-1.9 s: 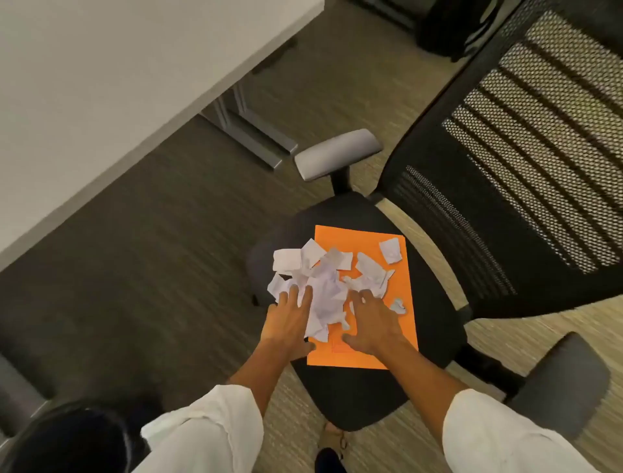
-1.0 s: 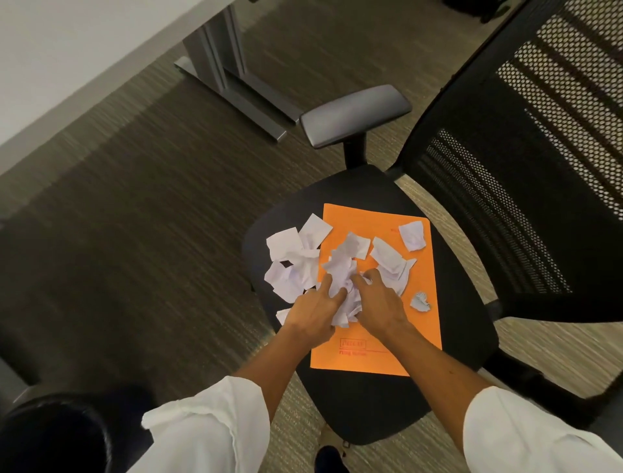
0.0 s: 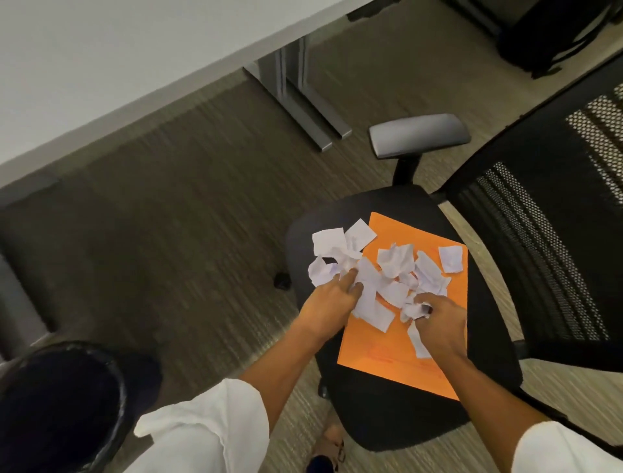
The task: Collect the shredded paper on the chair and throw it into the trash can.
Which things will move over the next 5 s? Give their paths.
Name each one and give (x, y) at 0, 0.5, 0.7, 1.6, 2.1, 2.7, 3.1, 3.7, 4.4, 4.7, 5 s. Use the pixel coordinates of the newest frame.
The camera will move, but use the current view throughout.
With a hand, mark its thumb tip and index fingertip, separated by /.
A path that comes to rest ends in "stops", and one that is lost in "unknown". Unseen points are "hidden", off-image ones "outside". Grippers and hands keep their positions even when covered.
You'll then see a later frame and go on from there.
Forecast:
bunch of white paper scraps: (364, 288) (296, 277) (220, 290) (53, 418) (80, 395) (80, 395) (80, 395) hidden hidden hidden hidden
bunch of white paper scraps: (415, 309) (402, 284) (309, 268) (123, 371) (101, 391) (101, 391) (101, 391) hidden hidden hidden hidden
large bunch of white paper scraps: (324, 272) (324, 272) (324, 272) (324, 272) (324, 272) (324, 272) (324, 272) (324, 272) (324, 281) (322, 279) (330, 285)
left hand: (347, 298)/(355, 276) (268, 305)/(274, 275) (187, 330)/(189, 301) outside outside (126, 345)/(122, 351) (327, 314)/(301, 281) (376, 313)/(323, 268) (349, 312)/(329, 277) (331, 311)/(325, 289) (343, 294)/(340, 290)
right hand: (424, 317)/(417, 301) (386, 291)/(388, 281) (286, 272)/(282, 267) outside/(2, 422) outside/(50, 393) (186, 285)/(183, 302) (410, 281)/(416, 287) (411, 308)/(427, 325) (405, 331)/(409, 325) (426, 327)/(445, 318) (443, 325)/(469, 315)

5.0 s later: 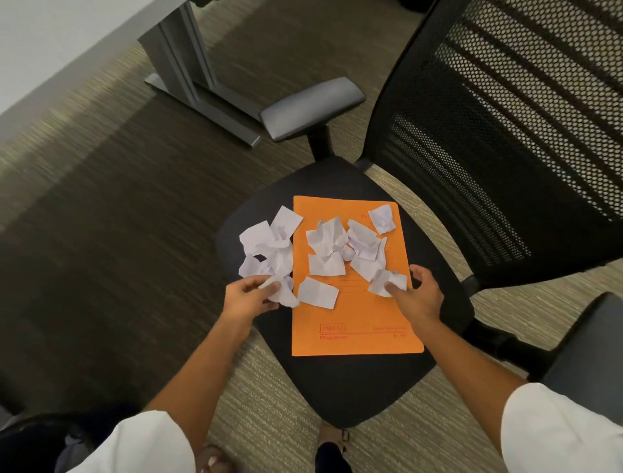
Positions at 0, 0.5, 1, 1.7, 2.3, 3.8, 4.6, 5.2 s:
large bunch of white paper scraps: (271, 280) (263, 276) (271, 277) (257, 282) (264, 285) (259, 281) (266, 285) (268, 281)
bunch of crumpled white paper scraps: (327, 238) (327, 238) (327, 238) (327, 238) (327, 238) (327, 238) (332, 238) (339, 251)
left hand: (279, 287)/(275, 283) (251, 275)/(244, 276) (266, 277)/(258, 276) (248, 286)/(241, 286) (244, 291)/(249, 278) (248, 280)/(244, 274) (247, 288)/(243, 280) (255, 284)/(248, 275)
right hand: (387, 285)/(410, 268) (396, 284)/(404, 274) (321, 291)/(322, 286) (327, 298)/(328, 295) (253, 295)/(269, 273) (244, 274)/(237, 268) (296, 247)/(304, 234) (330, 269)/(312, 230)

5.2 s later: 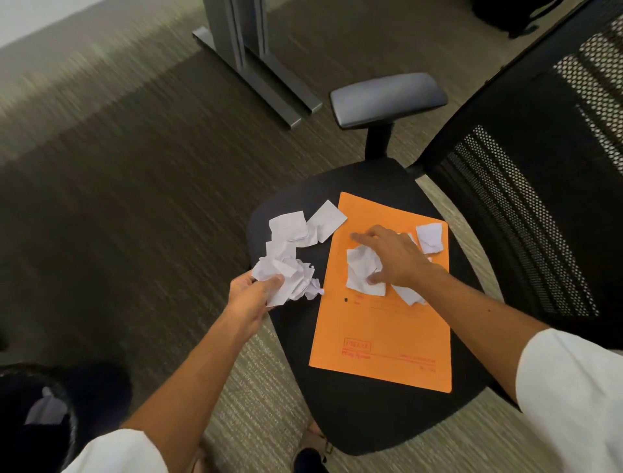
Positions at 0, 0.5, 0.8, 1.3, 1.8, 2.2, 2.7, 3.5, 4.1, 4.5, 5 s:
large bunch of white paper scraps: (286, 274) (285, 274) (271, 271) (169, 302) (10, 445) (10, 448) (43, 419) (43, 419) hidden hidden hidden
bunch of crumpled white paper scraps: (368, 259) (379, 255) (385, 235) (220, 252) (48, 389) (44, 392) (52, 413) (52, 413) hidden hidden hidden
small stack of white paper scraps: hidden hidden (415, 286) (415, 286) (415, 286) (415, 286) (415, 286) (415, 286) (415, 286) (417, 285) (446, 296)
left hand: (284, 279)/(279, 268) (280, 281)/(276, 270) (258, 283)/(254, 271) (96, 342)/(98, 326) outside outside outside (189, 294)/(190, 297) (319, 298)/(306, 268) (321, 289)/(319, 284) (381, 290)/(376, 289)
right hand: (365, 280)/(354, 233) (383, 253)/(380, 263) (372, 240)/(390, 247) (154, 284)/(170, 268) outside outside outside/(12, 412) (328, 238)/(311, 248) (408, 291)/(440, 286) (410, 295)/(436, 277) (445, 303)/(453, 295)

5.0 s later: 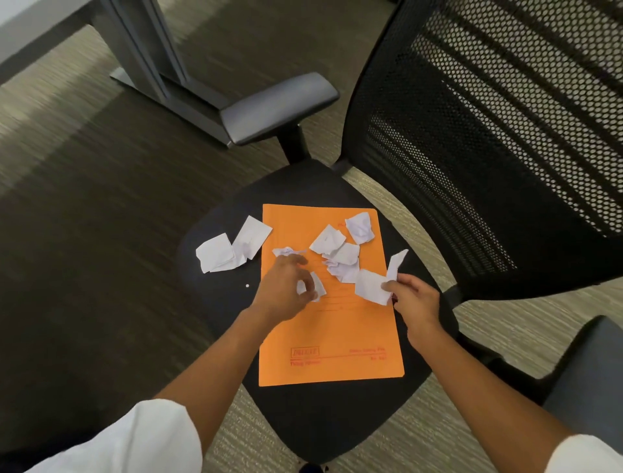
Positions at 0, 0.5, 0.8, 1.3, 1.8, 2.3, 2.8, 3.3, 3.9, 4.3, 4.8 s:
small stack of white paper scraps: (378, 283) (337, 270) (338, 274) (328, 281) (275, 309) (232, 315) (203, 336) (144, 355) outside outside outside
left hand: (315, 292)/(311, 292) (301, 290)/(300, 293) (288, 276)/(281, 268) (278, 287)/(278, 280) (245, 307)/(260, 304) (201, 331)/(203, 318) (148, 378)/(156, 353) (75, 398)/(70, 390) outside outside (26, 372)/(89, 364)
right hand: (381, 288)/(387, 279) (340, 257)/(349, 254) (341, 269)/(349, 268) (327, 287)/(337, 286) (262, 310)/(268, 309) (195, 356)/(225, 345) (146, 384)/(186, 363) (82, 361)/(133, 345) (181, 326)/(133, 365) (133, 326)/(148, 343) (209, 292)/(208, 311)

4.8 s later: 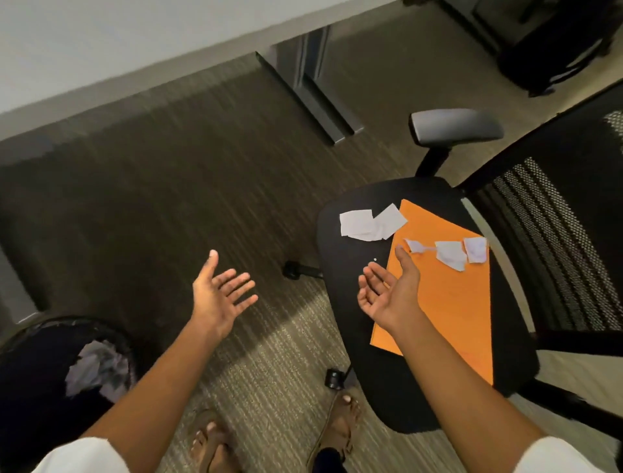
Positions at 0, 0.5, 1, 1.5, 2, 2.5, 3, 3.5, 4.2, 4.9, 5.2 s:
wad of white paper scraps: (370, 224) (370, 224) (374, 227) (370, 227) (385, 225) (385, 232) (410, 241) (412, 263) (412, 252) (413, 242) (377, 232)
small bunch of white paper scraps: (460, 253) (460, 253) (462, 254) (457, 257) (454, 253) (444, 259) (453, 264) (449, 264) (445, 270) (424, 246) (386, 235)
left hand: (218, 254)/(240, 271) (339, 254)/(329, 251) (367, 237)/(366, 200) (364, 230)/(361, 217) (394, 230)/(398, 219) (385, 227)/(387, 215) (420, 242)/(422, 235) (416, 255)/(426, 244) (430, 245)/(417, 244) (435, 230)/(429, 238) (392, 229)/(390, 225)
right hand: (391, 248)/(363, 265) (469, 255)/(447, 271) (477, 258)/(483, 253) (478, 258)/(477, 259) (464, 249)/(471, 242) (452, 259)/(457, 257) (458, 265)/(466, 268) (463, 261)/(462, 255) (451, 269)/(458, 273) (427, 241)/(442, 244) (477, 215)/(427, 231)

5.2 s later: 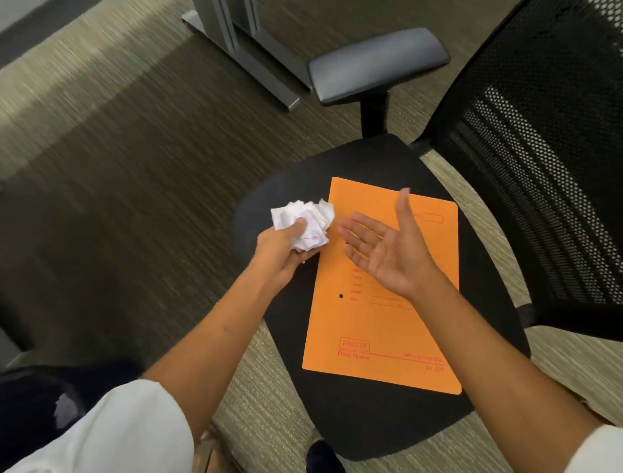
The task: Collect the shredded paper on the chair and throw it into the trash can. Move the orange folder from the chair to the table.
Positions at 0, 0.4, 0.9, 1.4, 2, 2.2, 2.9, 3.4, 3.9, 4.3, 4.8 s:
wad of white paper scraps: (305, 223) (248, 228) (234, 243) (230, 248) (212, 271) (168, 307) (38, 436) (69, 401) stops
small bunch of white paper scraps: (309, 228) (245, 235) (222, 252) (213, 259) (167, 294) (101, 342) outside outside hidden hidden hidden
left hand: (307, 224)/(308, 217) (242, 231)/(242, 225) (217, 247)/(217, 243) (206, 256)/(206, 250) (157, 292)/(162, 287) (89, 342)/(100, 334) outside outside outside (100, 343)/(117, 363) (286, 296)/(290, 310)
right hand: (394, 191)/(348, 218) (335, 224)/(329, 233) (299, 265)/(306, 259) (303, 256)/(297, 265) (199, 287)/(199, 285) (115, 339)/(113, 339) outside outside outside (171, 308)/(141, 313) (422, 312)/(383, 305)

